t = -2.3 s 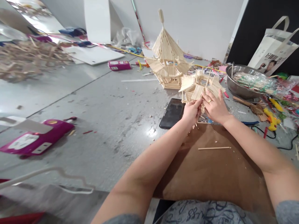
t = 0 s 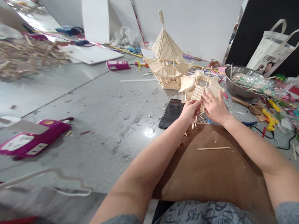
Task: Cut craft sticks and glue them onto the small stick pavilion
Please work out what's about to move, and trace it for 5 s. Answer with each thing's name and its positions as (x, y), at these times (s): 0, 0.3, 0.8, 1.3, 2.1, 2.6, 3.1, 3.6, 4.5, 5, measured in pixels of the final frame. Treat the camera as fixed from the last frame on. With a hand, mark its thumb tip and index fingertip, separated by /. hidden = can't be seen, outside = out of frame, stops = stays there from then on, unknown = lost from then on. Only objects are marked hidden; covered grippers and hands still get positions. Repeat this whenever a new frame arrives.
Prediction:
long wooden craft stick: (214, 148) (214, 148) (214, 148) (214, 148) (226, 139) (225, 140) (225, 141) (225, 140) (225, 134) (221, 128)
short wooden craft stick: (203, 94) (203, 95) (218, 105) (227, 139) (230, 140) (230, 141) (230, 142) (230, 142) (235, 152) (235, 152)
blue cutting pliers: (249, 124) (249, 124) (249, 124) (249, 124) (249, 124) (249, 124) (249, 124) (249, 124) (249, 124) (240, 130)
left hand: (203, 99)/(198, 104) (204, 100)/(198, 105) (213, 108)/(211, 114) (219, 141)/(218, 145) (218, 142)/(216, 143) (220, 142)/(218, 144) (220, 143)/(219, 146) (219, 142)/(221, 146) (220, 137)/(216, 141) (215, 133)/(213, 136)
right hand: (205, 107)/(198, 100) (206, 108)/(200, 102) (230, 130)/(228, 128) (228, 142)/(228, 143) (230, 137)/(232, 129) (230, 136)/(233, 119) (232, 135)/(232, 128) (233, 134)/(234, 127) (236, 130)/(235, 123) (239, 134)/(243, 130)

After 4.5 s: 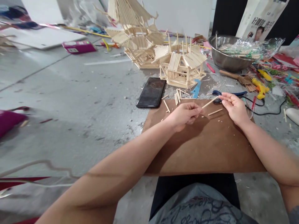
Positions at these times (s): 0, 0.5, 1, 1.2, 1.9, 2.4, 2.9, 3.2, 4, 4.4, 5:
long wooden craft stick: (208, 103) (204, 97) (202, 94) (205, 95) (206, 97) (211, 99) (195, 85) (200, 90) (204, 95) (205, 94) (206, 93)
blue cutting pliers: (225, 95) (226, 98) (237, 85) (245, 76) (235, 85) (247, 83) (219, 99) (215, 104) (211, 107) stops
left hand: (204, 109)/(201, 113) (199, 105)/(198, 108) (200, 102)/(199, 104) (203, 104)/(200, 107) (205, 105)/(202, 109) (208, 107)/(205, 111) (199, 97)/(195, 101) (202, 101)/(198, 105) (206, 105)/(200, 109) stops
right hand: (223, 101)/(221, 94) (228, 107)/(232, 103) unknown

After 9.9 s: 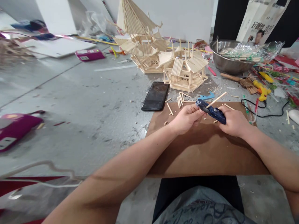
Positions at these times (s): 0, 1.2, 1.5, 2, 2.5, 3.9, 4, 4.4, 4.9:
long wooden craft stick: (215, 101) (208, 113) (209, 115) (209, 117) (212, 123) (210, 111) (211, 111) (211, 113) (173, 77)
blue cutting pliers: (213, 112) (228, 101) stops
left hand: (208, 111)/(204, 115) (208, 114)/(206, 120) (209, 117)/(206, 124) (207, 119)/(203, 126) (213, 124)/(205, 131) (204, 114)/(203, 117) (204, 115)/(204, 117) (205, 116)/(204, 120) (172, 81)/(174, 85)
right hand: (219, 122)/(216, 113) (214, 115)/(208, 109) (212, 116)/(213, 117) (213, 118)/(214, 120) (214, 123)/(214, 127) (217, 121)/(219, 122) (217, 121)/(219, 122) (212, 121)/(213, 122) (230, 105)/(230, 105)

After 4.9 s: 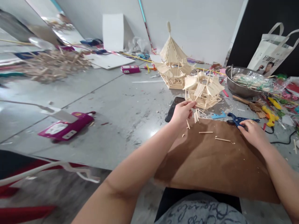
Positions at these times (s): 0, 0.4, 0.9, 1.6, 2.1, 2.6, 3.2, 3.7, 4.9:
long wooden craft stick: (196, 100) (192, 96) (192, 96) (193, 95) (193, 94) (193, 93) (192, 89) (192, 92) (193, 92)
left hand: (196, 102)/(196, 105) (192, 96)/(193, 98) (194, 95)/(193, 100) (195, 95)/(194, 98) (194, 94)/(194, 97) (195, 93)/(193, 96) (192, 91)/(191, 97) (193, 94)/(192, 98) (193, 93)/(193, 97)
right hand: (239, 126)/(239, 125) (240, 128)/(242, 124) (240, 130)/(243, 124) (248, 130)/(250, 125) (255, 129)/(256, 126) (254, 130)/(256, 127) (254, 131)/(256, 128) (254, 131)/(255, 128) (251, 132)/(252, 129)

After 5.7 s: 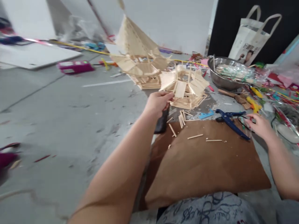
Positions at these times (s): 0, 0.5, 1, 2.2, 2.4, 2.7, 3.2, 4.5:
long wooden craft stick: (174, 92) (181, 84) (183, 91) (187, 97) (187, 97) (187, 97) (187, 97) (170, 88)
yellow hot glue gun: (254, 105) (255, 105) (260, 102) (216, 95) (217, 95) (216, 95) (216, 95) (190, 83)
left hand: (174, 94)/(174, 97) (182, 93)/(180, 95) (182, 96)/(182, 102) (183, 103)/(184, 110) (183, 104)/(184, 110) (184, 104)/(184, 110) (184, 103)/(184, 110) (169, 94)/(170, 100)
right hand: (246, 120)/(246, 117) (256, 110)/(258, 115) (260, 106)/(259, 109) (212, 101)/(213, 105) (213, 100)/(214, 106) (212, 100)/(214, 107) (212, 101)/(214, 107) (183, 92)/(193, 95)

